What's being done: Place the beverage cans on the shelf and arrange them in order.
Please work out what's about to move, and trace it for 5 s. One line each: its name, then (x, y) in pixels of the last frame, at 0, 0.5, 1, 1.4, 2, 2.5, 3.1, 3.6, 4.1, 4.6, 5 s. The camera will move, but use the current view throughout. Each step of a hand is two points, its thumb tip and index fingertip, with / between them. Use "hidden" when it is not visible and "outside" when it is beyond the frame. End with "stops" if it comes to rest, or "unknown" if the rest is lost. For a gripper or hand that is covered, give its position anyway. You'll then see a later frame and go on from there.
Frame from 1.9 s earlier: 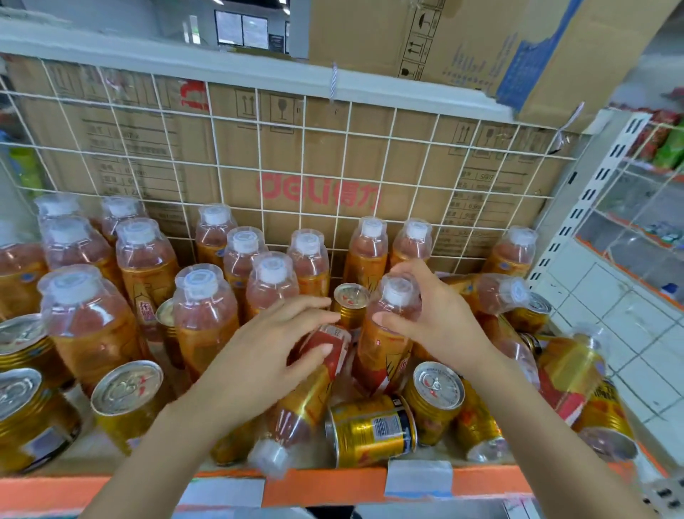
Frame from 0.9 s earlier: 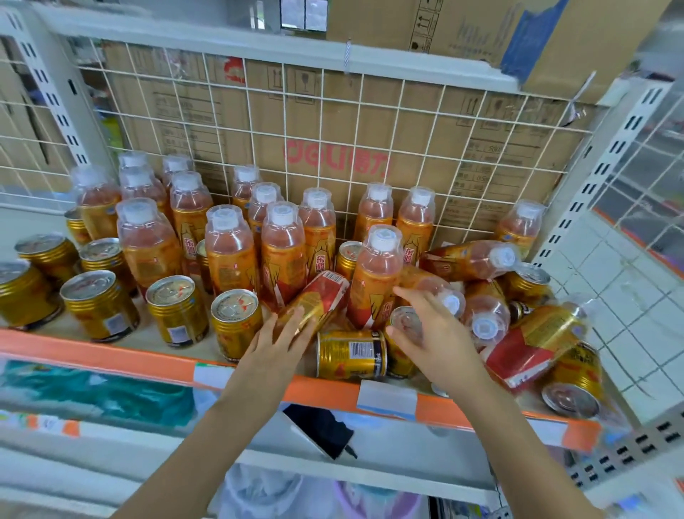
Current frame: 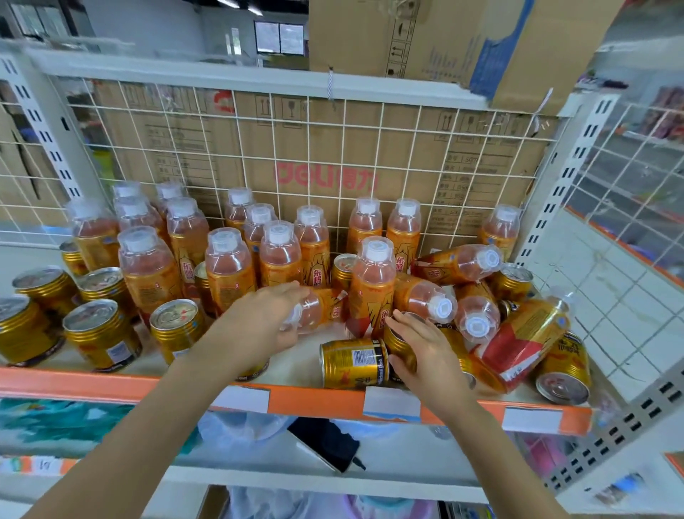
orange drink bottle with clear cap: (315, 310) (322, 291) (331, 287) (328, 286) (327, 270) stops
gold beverage can: (354, 363) (354, 363) (349, 365) (342, 365) (329, 345) (337, 345) stops
orange drink bottle with clear cap: (421, 299) (421, 299) (421, 299) (421, 299) (421, 299) (421, 299) (425, 298) (422, 299) (423, 276) (412, 273) (409, 268)
orange drink bottle with clear cap: (476, 314) (476, 314) (476, 314) (476, 314) (476, 314) (476, 314) (476, 314) (472, 319) (484, 304) (497, 288) (489, 285)
left hand: (300, 320)/(317, 276) (324, 255)/(339, 226) (337, 245)/(344, 220) (331, 266)/(339, 218) (275, 345)/(286, 316) (298, 329)/(311, 309) (439, 321)/(452, 291) (443, 316)/(455, 286) (444, 264)/(444, 229) (433, 239)/(429, 211) (431, 246)/(424, 203)
right hand: (392, 359)/(387, 319) (388, 355)/(387, 317) (344, 366)/(343, 325) (325, 382)/(321, 327) (309, 349)/(337, 307) (372, 343)/(387, 307) (480, 348)/(492, 302) (465, 339)/(465, 296) (485, 318)/(481, 276) (502, 277)/(508, 256) (496, 258)/(501, 242)

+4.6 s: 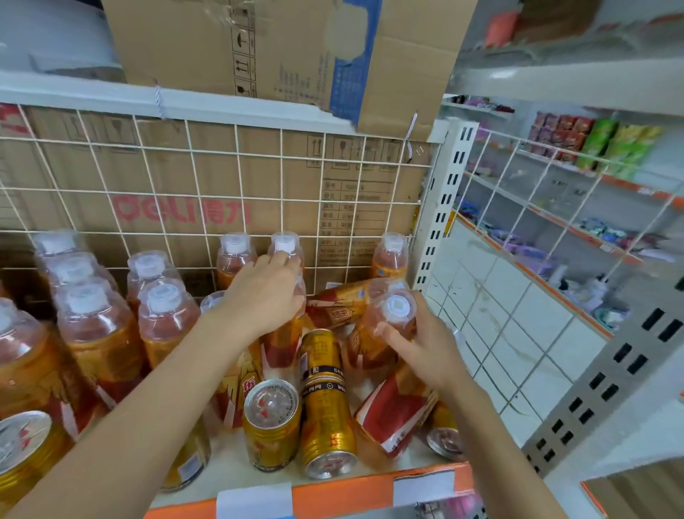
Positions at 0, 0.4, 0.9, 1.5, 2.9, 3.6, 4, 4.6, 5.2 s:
orange drink bottle with clear cap: (282, 326) (280, 321) (278, 318) (278, 303) stops
orange drink bottle with clear cap: (379, 334) (373, 329) (370, 321) stops
orange drink bottle with clear cap: (344, 304) (344, 304) (344, 304) (338, 296) (326, 276) stops
orange drink bottle with clear cap: (401, 405) (401, 405) (401, 405) (401, 405) (401, 405) (403, 396) (410, 394) (415, 405) (407, 398)
left hand: (303, 284)/(300, 250) (304, 291)/(297, 239) (305, 292)/(299, 241) (306, 290)/(299, 241) (322, 323)/(340, 301) (350, 471)/(345, 419) (341, 443)/(336, 432) (343, 374)/(336, 389) (315, 400)/(319, 377)
right hand: (377, 326)/(387, 297) (375, 300)/(381, 280) (400, 258)/(401, 266) (369, 262)/(378, 268) (401, 309)/(404, 285) (415, 335)/(453, 320) (402, 352)/(438, 303) (400, 391)/(421, 331) (412, 373)/(437, 322)

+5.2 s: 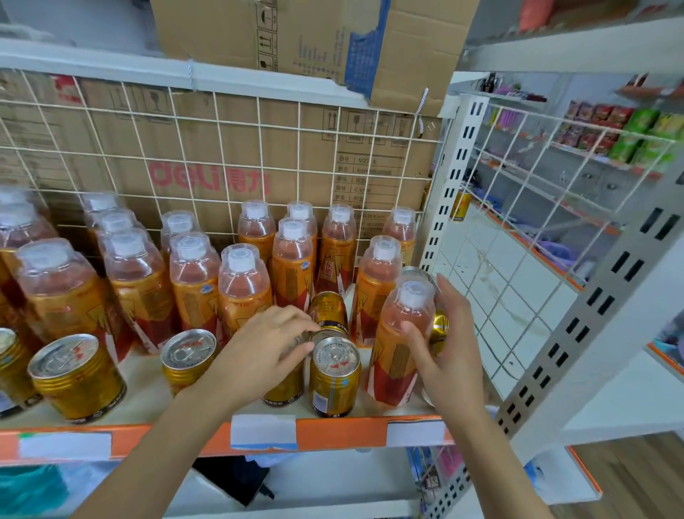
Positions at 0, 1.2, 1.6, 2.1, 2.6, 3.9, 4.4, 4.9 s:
orange drink bottle with clear cap: (400, 340) (382, 324) stops
gold beverage can: (328, 312) (333, 315) (316, 312) stops
gold beverage can: (438, 376) (438, 376) (438, 376) (438, 376) (438, 376) (434, 362) stops
left hand: (319, 340)/(324, 325) (255, 300)/(266, 250) (253, 298)/(266, 251) (253, 289)/(266, 240) (306, 292)/(324, 258) (404, 331)/(413, 270) (404, 328)/(406, 265) (404, 330)/(404, 266)
right hand: (406, 319)/(431, 274) (306, 315)/(327, 285) (302, 316)/(322, 303) (309, 309)/(320, 290) (422, 329)/(410, 323) (430, 328)/(436, 318) (420, 307)/(447, 326) (420, 307)/(445, 305)

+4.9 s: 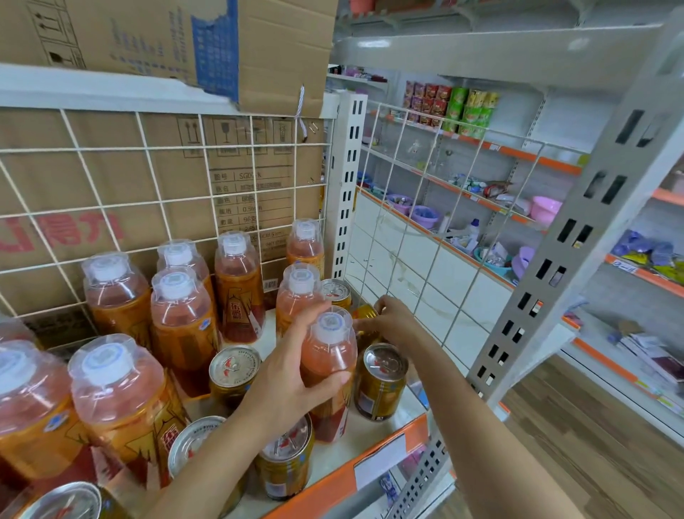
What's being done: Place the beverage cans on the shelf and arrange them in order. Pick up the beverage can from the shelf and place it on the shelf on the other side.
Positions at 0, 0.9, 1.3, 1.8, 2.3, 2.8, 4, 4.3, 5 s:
gold beverage can: (284, 456) (284, 456) (284, 456) (283, 450) (286, 444) outside hidden hidden hidden
gold beverage can: (205, 462) (205, 462) (205, 462) (214, 463) (212, 467) outside hidden hidden hidden
left hand: (351, 373)/(334, 303) (355, 374)/(329, 292) (273, 403)/(272, 346) (237, 489)/(185, 407) (236, 497)/(188, 426) outside unknown
right hand: (348, 324)/(371, 314) (349, 318)/(362, 292) (364, 373)/(359, 359) (252, 483)/(301, 402) (257, 481)/(296, 412) outside/(341, 479) unknown

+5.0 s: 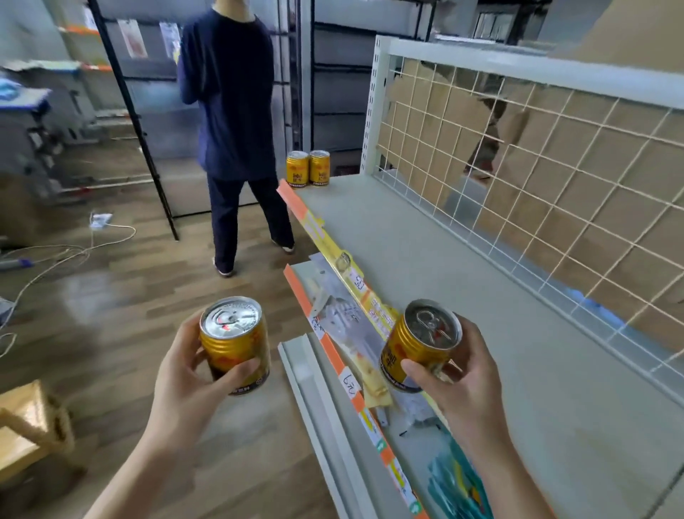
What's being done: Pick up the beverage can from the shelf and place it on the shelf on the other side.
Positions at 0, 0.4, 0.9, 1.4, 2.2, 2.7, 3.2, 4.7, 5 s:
gold beverage can: (420, 345) (367, 236) (339, 183) (337, 181) (331, 177) stops
gold beverage can: (235, 345) (257, 238) (297, 176) (314, 180) (309, 178) stops
left hand: (261, 372)/(234, 312) (270, 248)/(259, 215) (304, 181)/(298, 160) (319, 189)/(311, 162) (314, 186)/(304, 160) (291, 178)/(294, 163) (281, 199)/(297, 191) outside outside
right hand: (393, 371)/(424, 323) (353, 251)/(375, 223) (326, 191)/(344, 173) (327, 187)/(340, 172) (323, 179)/(337, 166) (335, 186)/(353, 168) (329, 240)/(362, 236) unknown

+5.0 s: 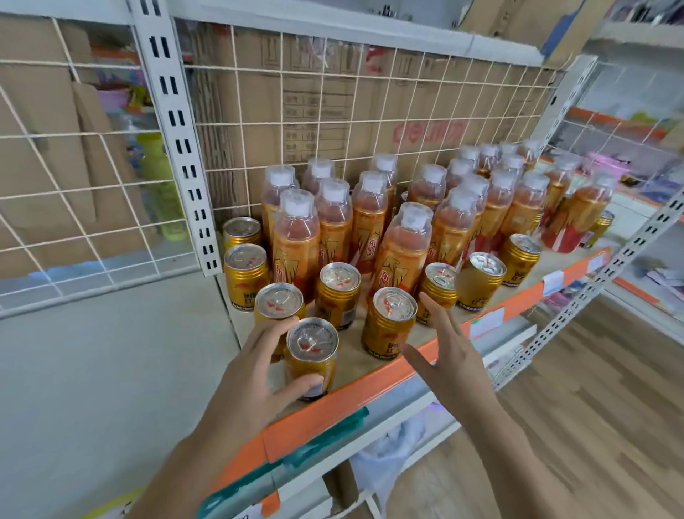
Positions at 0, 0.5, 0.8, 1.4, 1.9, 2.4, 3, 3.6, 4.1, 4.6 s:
gold beverage can: (311, 357) (311, 352) (293, 355) outside hidden hidden hidden hidden hidden hidden
gold beverage can: (388, 322) (386, 321) (386, 317) (251, 398) outside hidden outside hidden hidden hidden
left hand: (327, 379)/(305, 314) (339, 371)/(307, 324) (323, 366)/(284, 326) outside unknown
right hand: (397, 341)/(419, 290) (370, 342)/(390, 291) (371, 339)/(386, 284) (237, 443)/(239, 352) outside unknown

